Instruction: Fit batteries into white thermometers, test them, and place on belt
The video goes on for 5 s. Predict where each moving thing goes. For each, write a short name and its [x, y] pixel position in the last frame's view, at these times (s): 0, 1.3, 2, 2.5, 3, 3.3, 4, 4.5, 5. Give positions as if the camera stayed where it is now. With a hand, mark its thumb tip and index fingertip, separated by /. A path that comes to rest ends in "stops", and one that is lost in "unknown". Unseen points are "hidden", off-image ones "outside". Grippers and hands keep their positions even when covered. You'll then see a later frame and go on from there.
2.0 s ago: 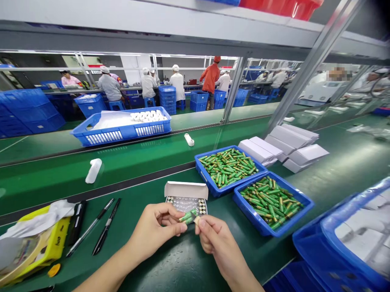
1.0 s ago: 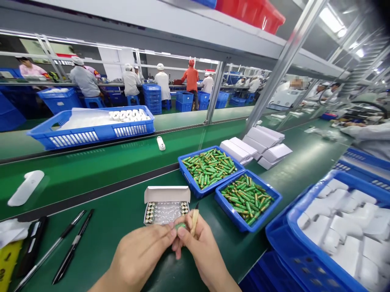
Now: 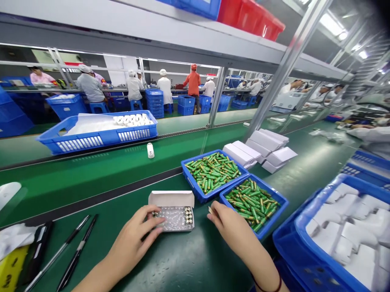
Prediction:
white thermometer: [151, 150] [138, 162] [76, 195] [59, 202] [80, 196] [68, 179] [102, 160] [109, 165] [81, 178]
green battery: hidden [201, 167] [123, 199] [127, 208] [132, 202] hidden hidden hidden hidden
left hand: [158, 226]/[165, 220] [128, 147]/[127, 143] [75, 153]/[83, 144] [78, 151]/[83, 146] [91, 153]/[101, 150] [78, 152]/[100, 145] [111, 148]/[128, 148] [117, 167]/[114, 163] [150, 222]/[154, 226]
right hand: [212, 210]/[214, 215] [204, 164]/[201, 164] [131, 213]/[113, 220] [131, 204]/[135, 203] [136, 200]/[137, 196] [138, 195]/[130, 181] [158, 181]/[155, 168] [215, 217]/[214, 214] [216, 217]/[213, 211]

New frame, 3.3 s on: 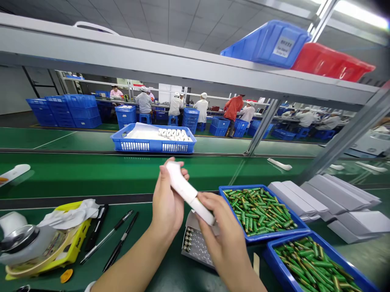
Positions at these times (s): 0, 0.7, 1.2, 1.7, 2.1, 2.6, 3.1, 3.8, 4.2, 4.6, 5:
small knife with cream handle: [256, 263] [256, 263] [255, 267] [254, 266] [258, 276] [240, 288] outside [225, 282] [243, 281] [241, 281] [267, 223]
white thermometer: [188, 192] [196, 179] [157, 172] [155, 182] stops
pair of green batteries: hidden hidden hidden hidden [190, 235] [192, 251] [217, 274] [217, 283] outside outside hidden
left hand: [162, 163]/[176, 160] [187, 166]/[191, 167] [160, 174]/[158, 170] [189, 244]/[190, 250] [186, 250]/[189, 256] [196, 245]/[193, 236] [217, 287]/[210, 266] outside/[212, 289] outside [192, 269]/[195, 266] [185, 259]/[190, 260]
right hand: [200, 215]/[196, 199] [222, 209]/[214, 193] [258, 271]/[256, 268] [259, 273]/[254, 262] [260, 280]/[256, 280] outside [219, 290]/outside [230, 285]/outside [232, 284]/[226, 287] [226, 282]/[227, 282] [258, 227]/[261, 228]

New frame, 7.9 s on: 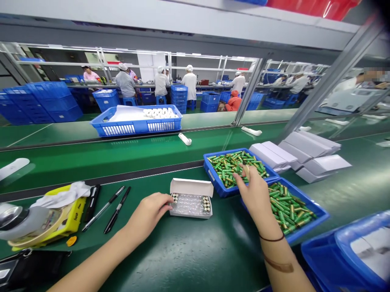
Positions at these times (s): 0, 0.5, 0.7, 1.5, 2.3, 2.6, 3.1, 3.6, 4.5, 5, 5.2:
small knife with cream handle: [245, 170] [189, 222] [187, 223] [194, 216] [208, 203] [233, 177] [231, 209] [228, 212] stops
white thermometer: [185, 140] [185, 140] [185, 140] [185, 140] [185, 140] [185, 140] [185, 140] [143, 139] [164, 136] [157, 142] [155, 143]
pair of green batteries: hidden hidden hidden [190, 201] [193, 224] [216, 184] hidden hidden hidden hidden hidden
left hand: [169, 205]/[173, 204] [171, 203]/[176, 203] [172, 204]/[177, 205] [189, 203]/[186, 196] [186, 219]/[193, 217] [170, 192]/[170, 188] [178, 204]/[182, 206] [149, 144]/[147, 140] [158, 127]/[155, 123] [150, 126]/[154, 123] [149, 126]/[154, 124]
right hand: [236, 173]/[242, 179] [189, 229]/[184, 225] [188, 232]/[178, 221] [190, 215]/[205, 232] [193, 214]/[201, 212] [215, 179]/[225, 183] [233, 201]/[235, 207] [226, 168]/[227, 165] [219, 163]/[219, 164] [219, 158]/[218, 157] [213, 160]/[214, 160]

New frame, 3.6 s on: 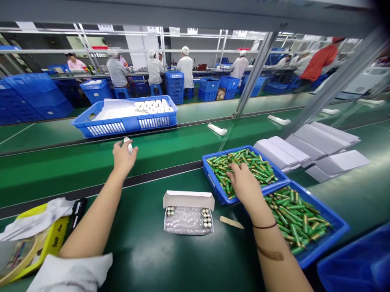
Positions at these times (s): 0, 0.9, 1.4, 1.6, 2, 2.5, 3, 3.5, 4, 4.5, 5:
white thermometer: [128, 145] [146, 147] [121, 165] [112, 169] [64, 188] hidden hidden hidden hidden hidden hidden
green battery: hidden hidden hidden hidden [173, 181] [152, 195] hidden hidden hidden hidden hidden
green battery: hidden hidden hidden hidden hidden [166, 197] [166, 183] [162, 184] hidden hidden hidden
left hand: [138, 148]/[135, 143] [140, 133]/[139, 127] [126, 136]/[133, 130] [124, 136]/[133, 131] [116, 140]/[132, 141] [106, 142]/[125, 147] [127, 144]/[145, 144] [117, 143]/[135, 141] [151, 146]/[158, 131] [146, 187]/[165, 157] unknown
right hand: [228, 172]/[228, 168] [219, 166]/[220, 167] [219, 161]/[218, 160] [212, 164]/[214, 164] [180, 171]/[180, 169] [142, 208]/[163, 197] [160, 191]/[162, 182] [153, 198]/[152, 172] [172, 168]/[167, 161] [166, 183]/[163, 189] [191, 170]/[192, 175]

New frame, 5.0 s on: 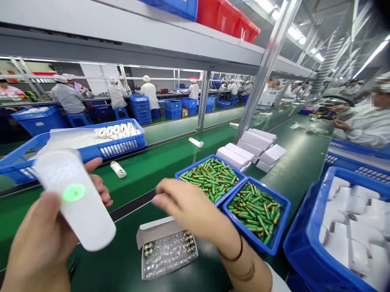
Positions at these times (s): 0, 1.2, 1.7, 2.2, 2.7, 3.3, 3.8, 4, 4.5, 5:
white thermometer: [118, 170] [119, 176] [72, 233] hidden [69, 230] [87, 216] [106, 196] [102, 204] [100, 189] [86, 189]
green battery: hidden hidden hidden [139, 234] [150, 214] [137, 218] hidden hidden hidden hidden
right hand: [159, 195]/[163, 199] [195, 168]/[195, 168] [130, 230]/[132, 237] [122, 243]/[133, 242] [145, 205]/[154, 202] [126, 233]/[124, 214] [140, 206]/[136, 196] [133, 208]/[128, 208] [185, 176]/[181, 175] [189, 182]/[185, 179]

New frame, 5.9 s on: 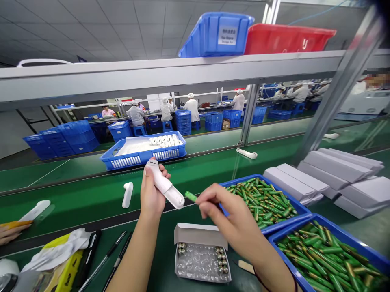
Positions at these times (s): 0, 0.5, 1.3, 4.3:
white thermometer: [164, 184] [148, 202] [173, 208] hidden
white thermometer: [247, 153] [247, 153] [247, 153] [202, 162]
green battery: [192, 197] [168, 222] [190, 230] hidden
left hand: [149, 165]/[156, 160] [134, 170]/[149, 166] [163, 179]/[170, 177] [211, 171]/[207, 169]
right hand: [201, 199]/[198, 207] [171, 232]/[174, 228] [186, 209]/[190, 211] [257, 175]/[256, 169]

